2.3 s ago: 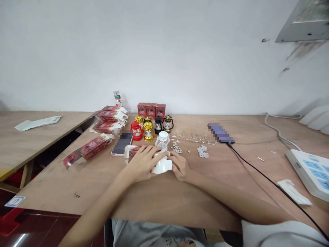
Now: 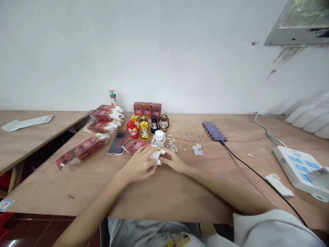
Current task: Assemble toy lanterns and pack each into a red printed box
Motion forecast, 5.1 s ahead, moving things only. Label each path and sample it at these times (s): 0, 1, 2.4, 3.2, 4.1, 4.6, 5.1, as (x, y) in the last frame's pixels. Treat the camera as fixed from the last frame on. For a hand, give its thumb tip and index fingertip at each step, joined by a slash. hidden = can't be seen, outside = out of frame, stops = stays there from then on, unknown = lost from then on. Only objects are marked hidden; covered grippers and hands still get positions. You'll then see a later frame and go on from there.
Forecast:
red printed box: (142, 150) (144, 152) (149, 157) stops
left hand: (155, 165)/(155, 167) (156, 167)/(159, 153) (156, 162)/(153, 150) (161, 176)/(161, 155) (157, 170)/(161, 159) (157, 168)/(160, 154) (154, 164)/(157, 155)
right hand: (157, 159)/(154, 153) (160, 158)/(156, 155) (161, 168)/(160, 165) (157, 164)/(157, 154) (160, 162)/(163, 151) (166, 166)/(166, 155) (166, 161)/(161, 154)

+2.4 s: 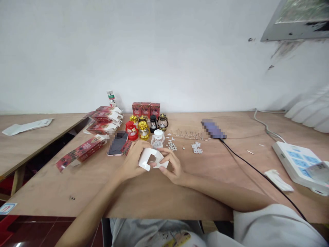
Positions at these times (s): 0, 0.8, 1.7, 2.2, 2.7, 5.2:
red printed box: (148, 157) (149, 159) (148, 157) (150, 158) (149, 159) (155, 156)
left hand: (155, 162)/(152, 150) (160, 175)/(160, 155) (156, 170)/(160, 159) (157, 168)/(159, 153) (154, 164)/(157, 154) (161, 166)/(155, 141)
right hand: (160, 168)/(160, 164) (156, 163)/(156, 153) (159, 162)/(162, 150) (166, 165)/(165, 155) (165, 160)/(160, 153) unknown

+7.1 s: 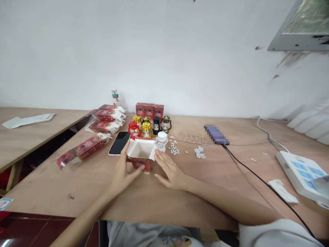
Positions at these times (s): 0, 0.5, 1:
red printed box: (141, 155) (145, 158) (155, 153)
white toy lantern: (161, 141) (161, 141) (183, 122)
left hand: (143, 165)/(128, 141) (147, 170)/(137, 151) (157, 163)/(146, 142)
right hand: (157, 173)/(155, 155) (163, 145)/(164, 127) (185, 124)/(182, 108)

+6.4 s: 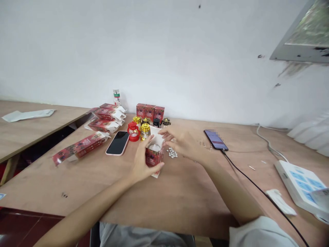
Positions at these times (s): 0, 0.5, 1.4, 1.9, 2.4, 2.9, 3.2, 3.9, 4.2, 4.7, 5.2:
red printed box: (154, 155) (154, 156) (152, 157) (156, 145) (171, 112) (167, 117) stops
bronze toy lantern: (166, 122) (166, 122) (166, 122) (166, 122) (166, 122) (166, 122) (161, 128) (152, 158) (148, 150) (149, 150) (153, 158)
left hand: (161, 161)/(151, 138) (157, 162)/(164, 152) (159, 162)/(152, 146) (159, 162)/(148, 139) (158, 166)/(159, 154) (158, 166)/(159, 154) (158, 166)/(160, 154) (157, 155)/(161, 153) (158, 157)/(151, 143) (150, 156)/(150, 141) (147, 162)/(159, 149)
right hand: (167, 141)/(157, 135) (163, 142)/(153, 134) (155, 155)/(152, 155) (164, 141)/(165, 128) (175, 112)/(177, 104) (174, 113)/(174, 105) (166, 128)/(164, 117) (155, 175)/(152, 176) (167, 159)/(166, 151) (172, 159)/(166, 157) (169, 157)/(165, 158)

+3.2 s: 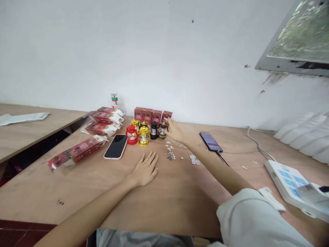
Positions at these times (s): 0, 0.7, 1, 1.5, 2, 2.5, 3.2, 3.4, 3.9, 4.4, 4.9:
bronze toy lantern: (162, 130) (155, 160) (151, 151) (152, 151) (155, 159) (155, 160) (155, 161) (155, 161) (155, 160) (154, 160) (150, 155)
silver button battery: hidden hidden hidden hidden hidden hidden hidden hidden (167, 166) (156, 160) hidden
left hand: (157, 169)/(159, 157) (157, 157)/(160, 155) (158, 160)/(151, 145) (149, 159)/(149, 144) (147, 165)/(158, 152) (147, 165)/(159, 153) (148, 165)/(159, 154) (148, 164)/(159, 154) (148, 165)/(159, 154) (150, 164)/(159, 153) (150, 158)/(154, 148)
right hand: (165, 132)/(163, 121) (154, 178)/(152, 179) (167, 162)/(165, 154) (170, 161)/(164, 160) (168, 160)/(164, 161) (169, 159)/(166, 157) (170, 160)/(166, 157) (170, 160)/(166, 158) (170, 165)/(165, 163) (157, 159)/(154, 161) (168, 156)/(163, 155)

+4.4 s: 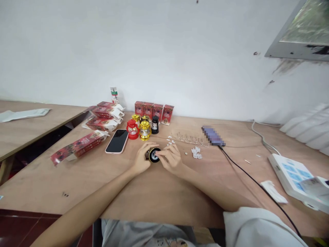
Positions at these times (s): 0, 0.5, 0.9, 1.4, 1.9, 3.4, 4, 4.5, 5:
silver button battery: hidden hidden hidden (162, 142) (156, 147) hidden hidden hidden hidden
silver button battery: hidden hidden hidden hidden hidden (162, 142) (158, 149) (156, 152) (156, 153)
left hand: (150, 158)/(159, 148) (150, 153)/(154, 142) (150, 153)/(155, 143) (151, 154)/(156, 143) (150, 155)/(156, 144) (151, 154)/(155, 144) (153, 156)/(158, 146) stops
right hand: (157, 154)/(155, 155) (168, 150)/(163, 149) (165, 153)/(162, 152) (163, 143)/(162, 141) (159, 148)/(156, 148) (165, 145)/(160, 145) (158, 150)/(157, 151) (157, 152)/(155, 153) (156, 151)/(156, 147)

